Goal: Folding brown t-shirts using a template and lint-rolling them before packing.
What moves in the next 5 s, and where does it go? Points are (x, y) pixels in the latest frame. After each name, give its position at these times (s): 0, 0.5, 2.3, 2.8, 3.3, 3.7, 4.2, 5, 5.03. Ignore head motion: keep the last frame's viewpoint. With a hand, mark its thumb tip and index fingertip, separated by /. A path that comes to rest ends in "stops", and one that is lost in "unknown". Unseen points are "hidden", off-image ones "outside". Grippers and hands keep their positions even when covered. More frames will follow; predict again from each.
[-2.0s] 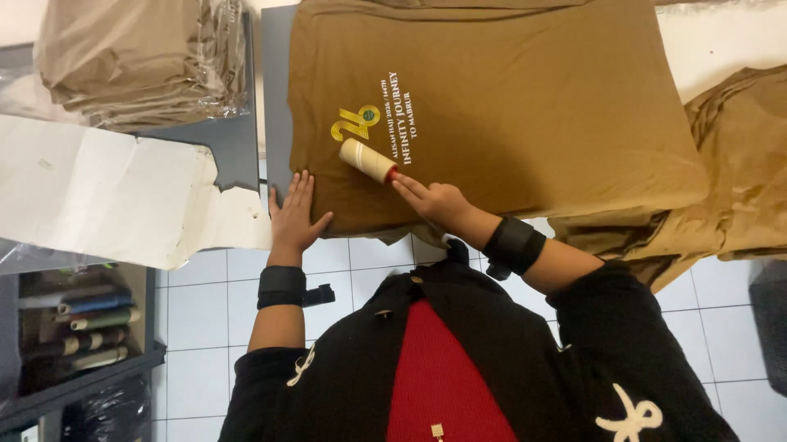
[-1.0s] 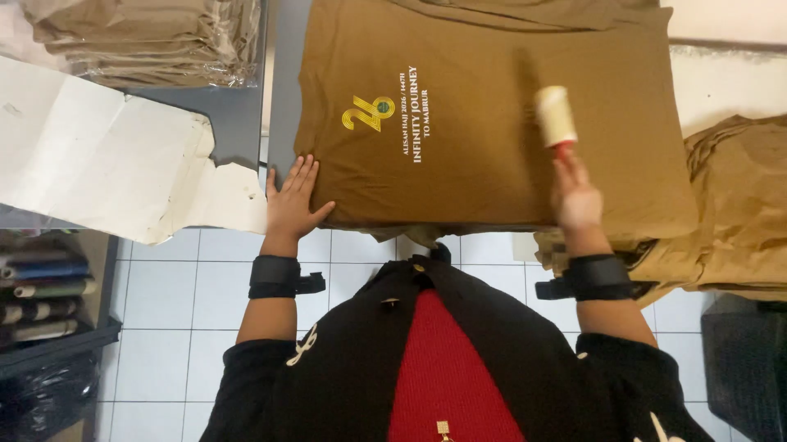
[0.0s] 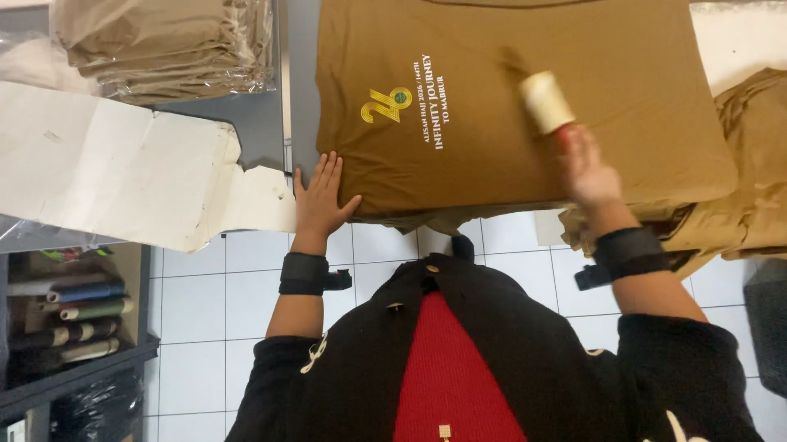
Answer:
lint roller with red handle: (561, 126) (462, 112) hidden hidden hidden (743, 110) stops
white cardboard folding template: (123, 172) (123, 172) (123, 172) (123, 172) (124, 254) (351, 197) (504, 135) stops
left hand: (359, 198)/(338, 159) (354, 196)/(333, 156) (375, 218)/(353, 181) (351, 246)/(316, 219) (206, 238)/(201, 231) (480, 216)/(487, 177) (348, 223)/(318, 192) (356, 221)/(334, 192) (353, 219)/(331, 190)
right hand: (571, 166)/(573, 132) (487, 141)/(472, 117) unknown

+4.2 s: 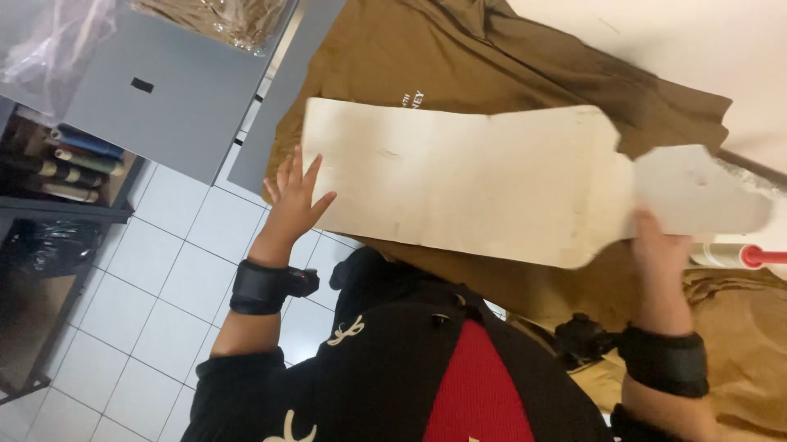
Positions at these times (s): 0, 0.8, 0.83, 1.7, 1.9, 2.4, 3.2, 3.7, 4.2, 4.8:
brown long-sleeve printed t-shirt: (498, 166) (498, 166) (498, 166) (498, 166) (498, 166) (498, 166) (498, 166) (489, 217) (505, 274) (502, 208)
white cardboard folding template: (516, 184) (515, 184) (515, 185) (520, 182) (517, 184) (512, 197) (499, 166) stops
left hand: (341, 199)/(326, 159) (350, 201)/(342, 165) (349, 198)/(340, 162) (356, 195)/(360, 167) (360, 199)/(365, 168) (362, 204)/(364, 169) (351, 190)/(335, 156) (349, 226)/(341, 207) (295, 249)/(293, 252) (305, 45)/(310, 53)
right hand: (639, 211)/(662, 192) (550, 284)/(576, 261) (548, 283)/(573, 260) (575, 284)/(597, 258) (575, 283)/(597, 260) (575, 277)/(585, 256) (598, 278)/(604, 261) (632, 324)/(661, 324) (653, 340)/(650, 355) (723, 235)/(702, 225)

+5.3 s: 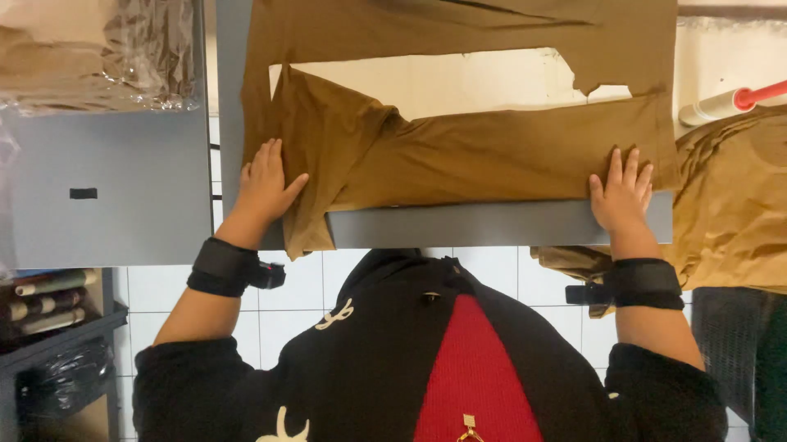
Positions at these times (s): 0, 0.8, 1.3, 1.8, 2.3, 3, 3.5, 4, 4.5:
brown long-sleeve printed t-shirt: (461, 117) (470, 150) (458, 167) (431, 172) (440, 158) (471, 142) (469, 137) (479, 142) (461, 117)
left hand: (304, 178)/(277, 139) (329, 238)/(314, 224) (320, 182)/(309, 181) (363, 190)/(355, 180) (317, 216)/(310, 191) (299, 200)/(300, 194) (301, 212)/(314, 193) (292, 208)/(300, 186) (302, 185)/(303, 162)
right hand: (591, 178)/(619, 149) (597, 184)/(620, 160) (508, 191)/(511, 167) (478, 159)/(472, 138) (612, 156)/(625, 134) (656, 117)/(672, 108) (621, 166)/(639, 176) (654, 170)/(668, 168) (599, 136)/(613, 129)

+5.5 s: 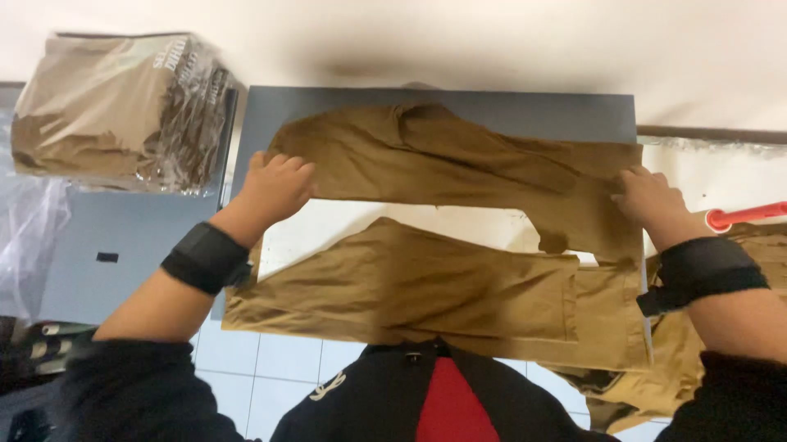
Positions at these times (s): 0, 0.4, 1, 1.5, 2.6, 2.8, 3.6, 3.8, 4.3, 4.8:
brown long-sleeve printed t-shirt: (443, 239) (449, 224) (459, 199) (435, 244) (422, 247) (421, 251) (430, 254) (450, 255) (450, 245) (388, 247)
left hand: (313, 188)/(311, 170) (426, 105)/(424, 82) (294, 114)/(286, 107) (351, 323)/(346, 303) (336, 267)/(318, 247) (333, 265)/(306, 238) (321, 262)/(321, 253) (302, 247)/(305, 216) (302, 241)/(316, 216) (309, 245)/(329, 224)
right hand: (612, 201)/(624, 179) (599, 153)/(603, 120) (627, 160)/(623, 154) (591, 287)/(592, 274) (619, 290)/(615, 282) (621, 288)/(619, 273) (581, 291)/(576, 263) (521, 281)/(515, 257) (406, 210)/(412, 209) outside/(390, 414)

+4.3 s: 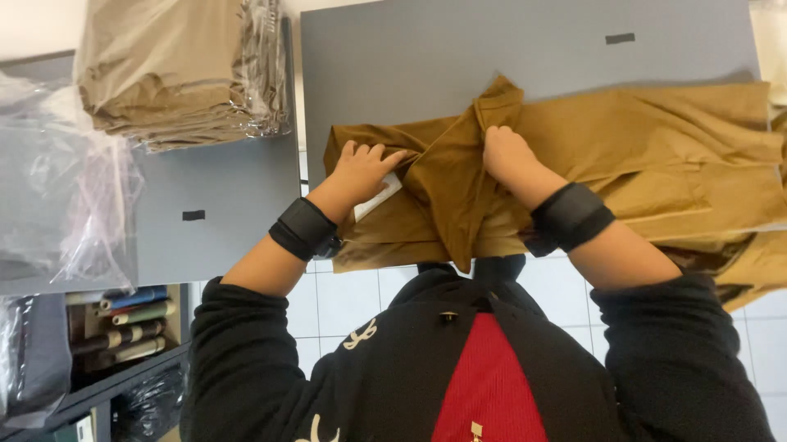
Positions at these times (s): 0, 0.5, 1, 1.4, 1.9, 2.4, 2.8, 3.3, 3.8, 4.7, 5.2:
brown long-sleeve printed t-shirt: (547, 172) (499, 172) (469, 157) (484, 139) (492, 179) (523, 170) (540, 167) (537, 156) (536, 158) (547, 173) (547, 173)
left hand: (386, 182)/(399, 154) (394, 186)/(419, 160) (369, 204)/(380, 205) (362, 219)/(377, 214) (361, 212)/(367, 175) (374, 198)/(371, 186) (375, 164)/(379, 166) (432, 178)/(411, 146) (443, 188)/(410, 154) (437, 190)/(400, 154) (366, 194)/(354, 195)
right hand: (490, 142)/(497, 140) (560, 372)/(530, 334) (552, 385)/(568, 373) (540, 372)/(548, 350) (708, 169)/(715, 165) (720, 146)/(735, 148) (711, 121)/(735, 112) (724, 145)/(743, 129) (754, 137)/(763, 137) (711, 169)/(731, 124) (700, 177)/(727, 143)

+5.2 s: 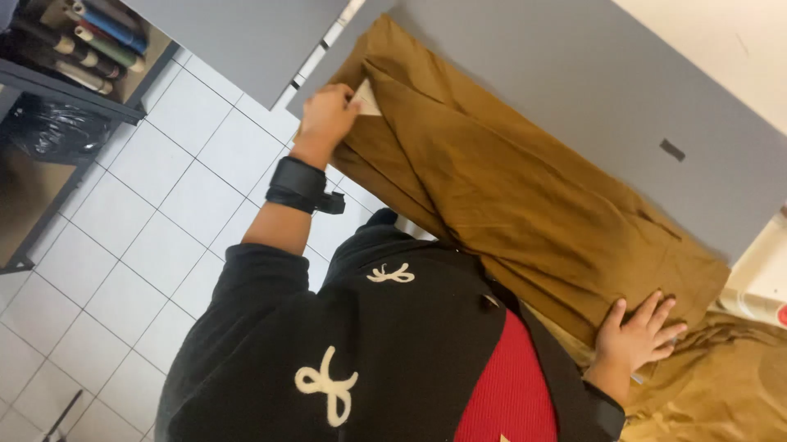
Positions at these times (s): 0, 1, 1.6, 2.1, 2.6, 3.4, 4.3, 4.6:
brown long-sleeve printed t-shirt: (510, 203) (510, 203) (510, 203) (510, 203) (510, 203) (544, 244) (539, 267) (562, 254)
white cardboard folding template: (365, 101) (291, 46) (262, 24) (241, 6) (241, 6) (237, 40) (298, 99) (298, 99)
left hand: (359, 100)/(348, 92) outside outside (286, 114)/(287, 89) (427, 205)/(434, 168) (352, 135)/(342, 108) (372, 163)/(369, 123) (485, 252)/(508, 227)
right hand: (619, 301)/(660, 292) (649, 267)/(680, 262) unknown

